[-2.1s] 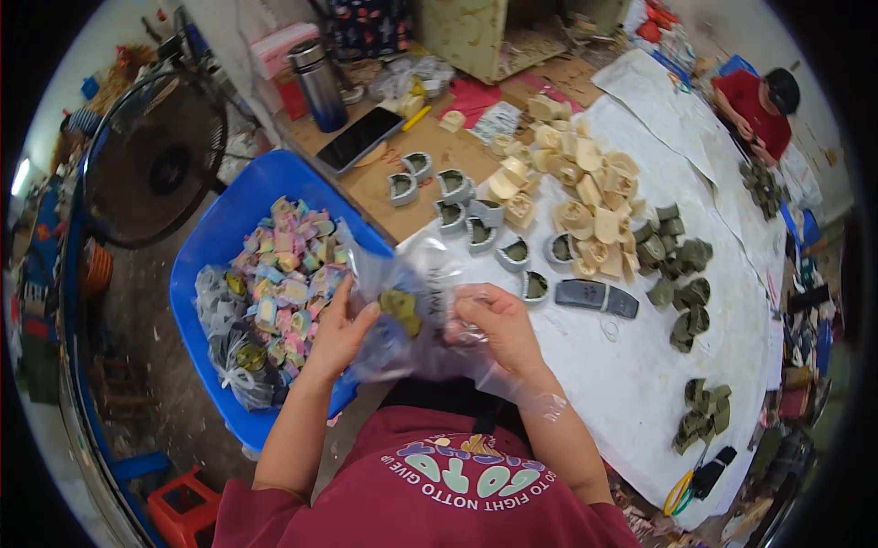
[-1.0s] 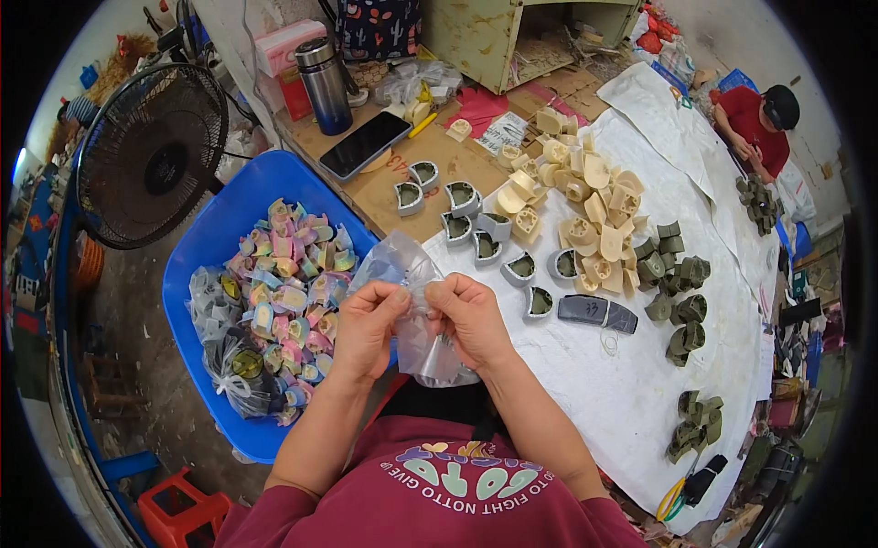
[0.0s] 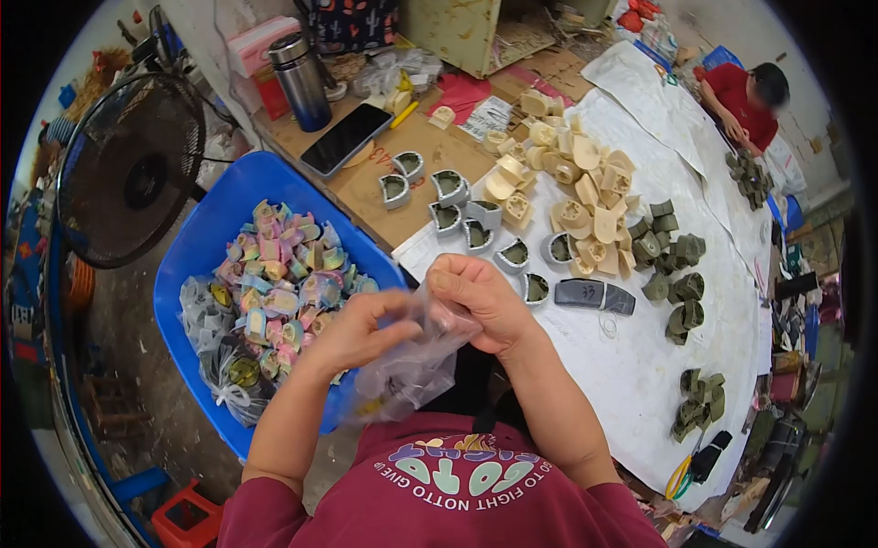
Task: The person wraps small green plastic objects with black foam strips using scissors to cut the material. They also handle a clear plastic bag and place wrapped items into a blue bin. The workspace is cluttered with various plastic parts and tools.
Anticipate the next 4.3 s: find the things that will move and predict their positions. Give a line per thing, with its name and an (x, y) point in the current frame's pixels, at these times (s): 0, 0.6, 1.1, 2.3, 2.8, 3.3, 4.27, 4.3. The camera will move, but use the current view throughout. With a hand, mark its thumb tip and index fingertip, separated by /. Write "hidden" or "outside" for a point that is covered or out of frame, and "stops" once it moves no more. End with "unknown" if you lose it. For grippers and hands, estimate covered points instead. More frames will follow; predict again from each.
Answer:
clear plastic bag: (409, 359) (394, 353) (351, 339) (309, 329) (322, 319) (299, 315) stops
grey wrapped heel block: (450, 186) (450, 186) (450, 186) (318, 333) hidden hidden hidden hidden
grey wrapped heel block: (444, 218) (444, 218) (444, 218) (310, 354) hidden hidden hidden hidden
grey wrapped heel block: (476, 236) (476, 236) (476, 236) (476, 236) (476, 236) (335, 356) hidden hidden
grey wrapped heel block: (484, 214) (484, 214) (484, 214) (484, 214) (484, 214) (315, 333) hidden hidden
left hand: (399, 318)/(402, 288) (309, 289)/(312, 292) (261, 379)/(291, 378) (235, 347)/(250, 239) (233, 319)/(242, 262) (233, 335)/(244, 249) (238, 320)/(242, 252) (235, 319)/(239, 253)
right hand: (439, 273)/(444, 285) (498, 275)/(511, 243) (346, 297)/(355, 275) (324, 333)/(303, 313) (458, 249)/(478, 205) (346, 360)/(323, 313) (334, 310)/(325, 238) (343, 277)/(341, 208)

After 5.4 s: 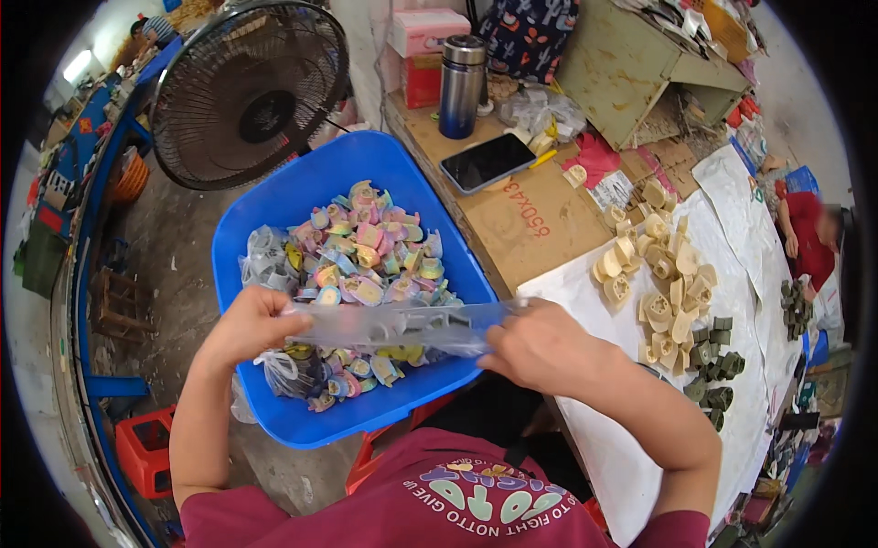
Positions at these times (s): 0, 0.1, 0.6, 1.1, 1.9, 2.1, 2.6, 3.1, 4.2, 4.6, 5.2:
clear plastic bag: (395, 330) (395, 335) (428, 349) (414, 357) (400, 362) (400, 357) (420, 348) (399, 367) (396, 363) (399, 364) (389, 371)
left hand: (305, 325)/(293, 334) (298, 306)/(287, 321) (403, 391)/(429, 352) (412, 326)/(407, 355) (395, 365)/(404, 358) (390, 354)/(406, 338) (390, 331)/(395, 324) (328, 322)/(361, 351) (393, 340)/(395, 337) (392, 342)/(395, 331) (398, 338)/(394, 335)
right hand: (488, 366)/(505, 346) (509, 373)/(526, 359) (474, 379)/(458, 363) (417, 330)/(402, 315) (405, 350)/(381, 317) (406, 361)/(398, 361) (439, 290)/(427, 300) (402, 345)/(405, 345) (418, 377)/(428, 373) (410, 342)/(399, 335) (401, 342)/(393, 343)

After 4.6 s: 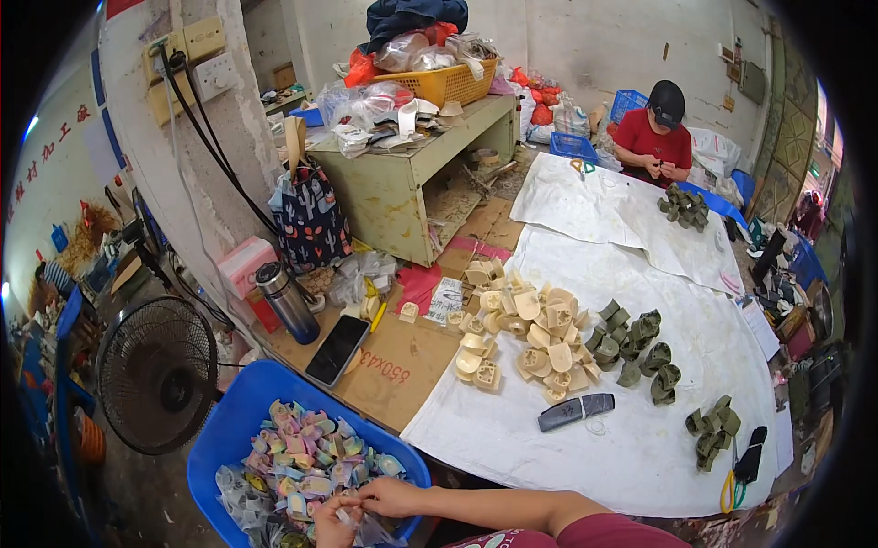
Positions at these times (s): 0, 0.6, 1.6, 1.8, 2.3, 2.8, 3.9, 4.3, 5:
clear plastic bag: (365, 523) (359, 531) (239, 480) (263, 480) (284, 492) stops
stack of black foam strips: (576, 411) (576, 411) (576, 411) (575, 411) (584, 425) (559, 422) (600, 468) (588, 448) (586, 451)
white rubber band: (582, 408) (582, 408) (582, 408) (583, 413) (587, 425) (559, 418) (658, 419) (666, 445) (503, 402)
left hand: (358, 510)/(356, 502) (357, 506)/(352, 506) (191, 454)/(196, 468) (238, 453)/(232, 450) (570, 426)/(584, 405) (560, 437)/(563, 422) (584, 490)/(605, 448) (565, 474)/(587, 433) (558, 470)/(574, 442)
right hand: (367, 505)/(358, 503) (362, 508)/(359, 511) (425, 464)/(418, 450) (569, 417)/(565, 407) (602, 431)/(602, 419) (595, 424)/(596, 417) (665, 423)/(664, 425) (668, 444)/(665, 443) (604, 403)/(598, 392)

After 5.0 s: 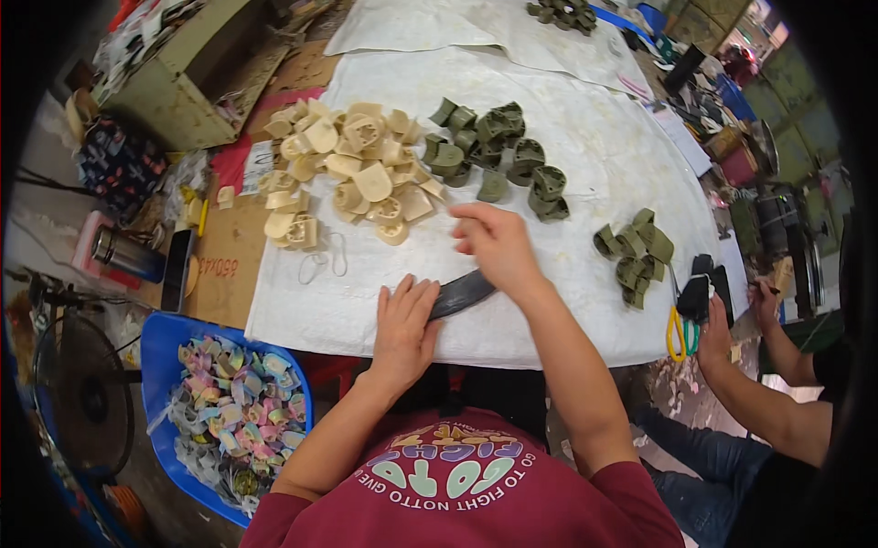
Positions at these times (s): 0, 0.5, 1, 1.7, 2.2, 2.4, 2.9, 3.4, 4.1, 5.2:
stack of black foam strips: (457, 295) (486, 302) (474, 302) (518, 309) stops
black foam strip: hidden hidden (483, 284) (538, 260) (546, 260) (543, 280) (527, 310) (533, 315) (527, 304) (493, 289)
clear backing film: hidden hidden hidden hidden hidden hidden (530, 315) (539, 317) (536, 306) (612, 377)
left hand: (433, 324)/(436, 286) (453, 319)/(450, 267) (446, 314)/(442, 267) (531, 276)/(533, 254) (529, 301)/(544, 261) (536, 301)/(546, 267) (531, 285)/(534, 283) (526, 273)/(528, 279) (527, 269)/(531, 268) (446, 234)/(458, 236)
right hand: (460, 229)/(450, 216) (510, 315)/(509, 285) (492, 299)/(494, 266) (550, 279)/(546, 269) (550, 277)/(545, 279) (553, 281)/(546, 284) (543, 289)/(537, 292) (549, 292)/(545, 294) (550, 276)/(544, 282) (639, 390)/(633, 390)

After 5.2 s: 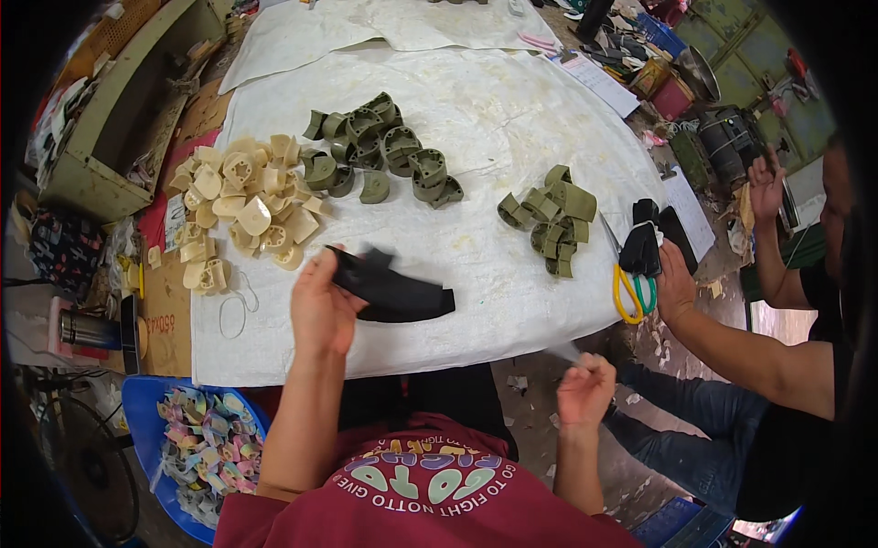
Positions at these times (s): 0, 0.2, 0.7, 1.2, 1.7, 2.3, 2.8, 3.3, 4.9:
black foam strip: (391, 293) (380, 263) (450, 257) (406, 292) (492, 306) (579, 304) (628, 317) (625, 314) (430, 322)
black foam strip: (368, 266) (365, 237) (444, 217) (388, 267) (416, 281) stops
clear backing film: (564, 353) (552, 396) hidden hidden hidden hidden hidden hidden hidden
olive green plastic heel block: (514, 211) (514, 211) (514, 211) (514, 211) (514, 211) (514, 211) (514, 211) (491, 201) (400, 299)
left hand: (328, 250)/(343, 248) (325, 224)/(342, 220) (379, 205)/(399, 199) (350, 247)/(348, 226) (476, 376)/(500, 361) (513, 313)/(548, 266) (511, 237)/(500, 192) (482, 232)/(480, 192) (399, 317)/(396, 255)
right hand: (598, 361)/(591, 363) (549, 410)/(552, 405) (482, 378)/(482, 372) (447, 338)/(445, 315) (498, 283)/(482, 282) (628, 302)/(628, 288) (656, 311)/(652, 298) (645, 324)/(642, 307) (443, 317)/(436, 249)

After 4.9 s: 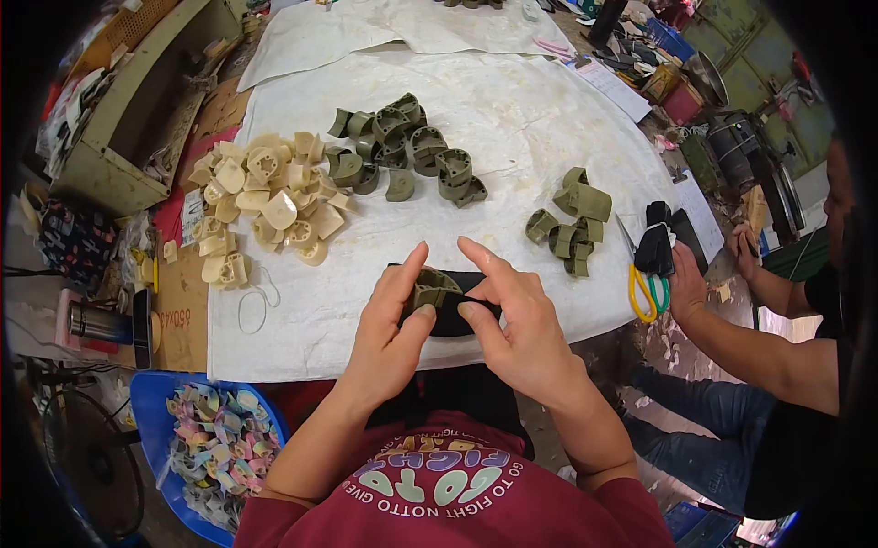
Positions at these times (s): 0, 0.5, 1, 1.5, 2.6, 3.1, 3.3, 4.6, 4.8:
black foam strip: (460, 315) (464, 312) (467, 314) (467, 314) (500, 287) (510, 276) (505, 275) (501, 317) (505, 325)
olive green plastic heel block: (434, 292) (441, 293) (440, 296) (446, 295) (454, 295) (485, 321) (487, 320) (473, 320) (482, 332)
left hand: (428, 311)/(426, 250) (435, 318)/(434, 251) (434, 318)/(437, 263) (438, 325)/(441, 261) (461, 319)/(410, 235) (484, 347)/(458, 256) (489, 348)/(471, 263) (483, 354)/(470, 282) (492, 366)/(458, 258)
right hand: (473, 310)/(468, 243) (477, 308)/(475, 240) (478, 313)/(476, 242) (479, 313)/(479, 240) (500, 313)/(476, 275) (509, 297)/(493, 285) (508, 301)/(492, 285) (491, 310)/(492, 294) (497, 307)/(489, 297)

